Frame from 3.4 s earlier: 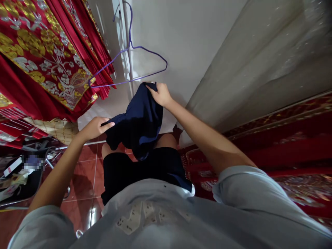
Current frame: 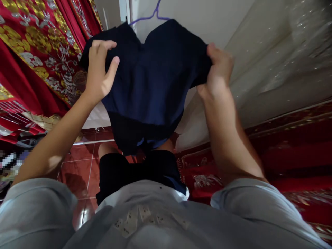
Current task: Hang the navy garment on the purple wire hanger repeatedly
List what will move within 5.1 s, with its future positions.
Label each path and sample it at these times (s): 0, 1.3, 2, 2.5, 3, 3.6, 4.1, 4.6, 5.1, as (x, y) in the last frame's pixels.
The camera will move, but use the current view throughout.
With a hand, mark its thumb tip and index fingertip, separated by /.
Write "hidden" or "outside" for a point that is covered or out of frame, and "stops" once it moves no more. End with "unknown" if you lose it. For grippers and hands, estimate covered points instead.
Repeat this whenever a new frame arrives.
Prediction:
navy garment: (148, 83) (134, 96) (137, 102) (139, 99) (139, 100) (140, 100) (144, 101) (138, 102) (136, 104)
purple wire hanger: (153, 35) hidden hidden (132, 68) stops
left hand: (123, 60)/(116, 47) (121, 97)/(118, 81) (132, 115)/(136, 104) (137, 124)/(135, 121) (140, 124)/(143, 123) (134, 68)/(131, 71) (131, 77)/(133, 78) (135, 86)/(139, 85) (131, 89)/(137, 89)

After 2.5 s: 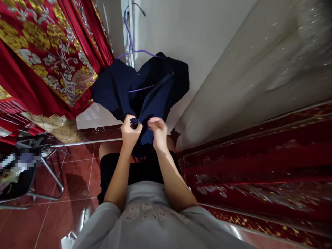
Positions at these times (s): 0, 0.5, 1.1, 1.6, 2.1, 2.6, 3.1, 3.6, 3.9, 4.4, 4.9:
navy garment: (141, 98) (141, 100) (143, 99) (146, 100) (140, 102) (138, 104) (141, 98) (146, 99) (142, 112) (132, 125) (138, 121)
left hand: (139, 124)/(136, 121) (143, 123)/(146, 123) (136, 66)/(132, 70) (133, 76)/(135, 76) (137, 85)/(141, 84) (133, 88)/(139, 88) (127, 67)/(121, 71) unknown
right hand: (152, 121)/(153, 119) (142, 126)/(144, 126) (140, 128)/(143, 130) (140, 134)/(141, 135) (141, 86)/(136, 96) (133, 87)/(137, 94) (142, 102)/(144, 104) (136, 109)/(138, 112) (139, 117)/(139, 115) (127, 100)/(128, 101) (148, 86)/(154, 90)

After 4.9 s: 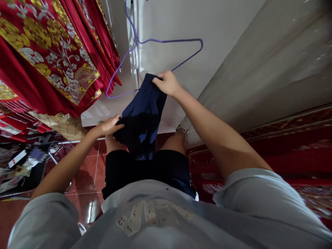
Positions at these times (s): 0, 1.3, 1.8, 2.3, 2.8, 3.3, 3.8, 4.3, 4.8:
navy garment: (143, 118) (146, 103) (144, 99) (137, 113) (129, 128) (126, 120) (131, 87) (140, 89) (135, 96)
purple wire hanger: (145, 59) (137, 62) (139, 61) (134, 83) (128, 105) (137, 95) (130, 42) (153, 49) (138, 59)
left hand: (127, 122)/(120, 120) (105, 61)/(107, 60) (107, 60)/(104, 68) unknown
right hand: (153, 81)/(159, 84) (174, 37)/(162, 52) (197, 52)/(172, 67) (161, 62)/(147, 85) (136, 109)/(137, 77) (155, 107)/(159, 82) (161, 76)/(161, 37) (173, 81)/(184, 50) (165, 88)/(172, 52)

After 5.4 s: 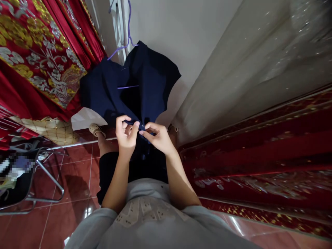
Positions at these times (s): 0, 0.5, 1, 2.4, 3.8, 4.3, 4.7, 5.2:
navy garment: (132, 97) (136, 93) (137, 94) (136, 101) (134, 104) (127, 109) (126, 115) (125, 126)
left hand: (139, 123)/(130, 121) (149, 129)/(149, 123) (143, 129)/(146, 127) (136, 65)/(121, 68) (126, 74)/(124, 52) (106, 68)/(110, 65) unknown
right hand: (139, 133)/(144, 135) (145, 133)/(149, 136) (141, 132)/(148, 138) (134, 81)/(135, 79) (177, 77)/(176, 74) (153, 96)/(152, 96) (126, 117)/(127, 109) (114, 100)/(114, 106)

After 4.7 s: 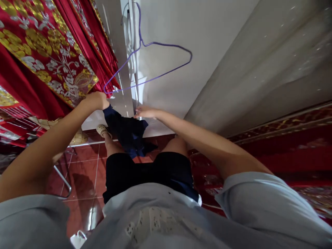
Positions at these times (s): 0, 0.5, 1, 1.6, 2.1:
navy garment: (134, 117) (133, 128) (144, 120) (153, 121) (157, 122)
right hand: (134, 118)/(135, 111) (123, 102)/(123, 108) (134, 87)/(137, 86) (147, 84)/(147, 82) (147, 84)/(144, 85)

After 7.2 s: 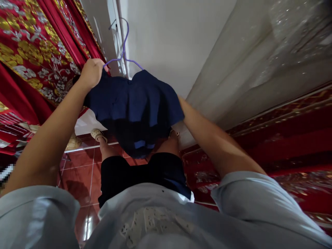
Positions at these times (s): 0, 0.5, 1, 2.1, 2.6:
navy garment: (137, 111) (145, 106) (143, 107) (116, 121) hidden
purple wire hanger: (127, 75) (136, 71) (136, 72) (91, 93) hidden
left hand: (103, 64)/(108, 71) (114, 68)/(117, 74) (111, 74)/(107, 81) (95, 82)/(87, 83) (90, 92)/(88, 86)

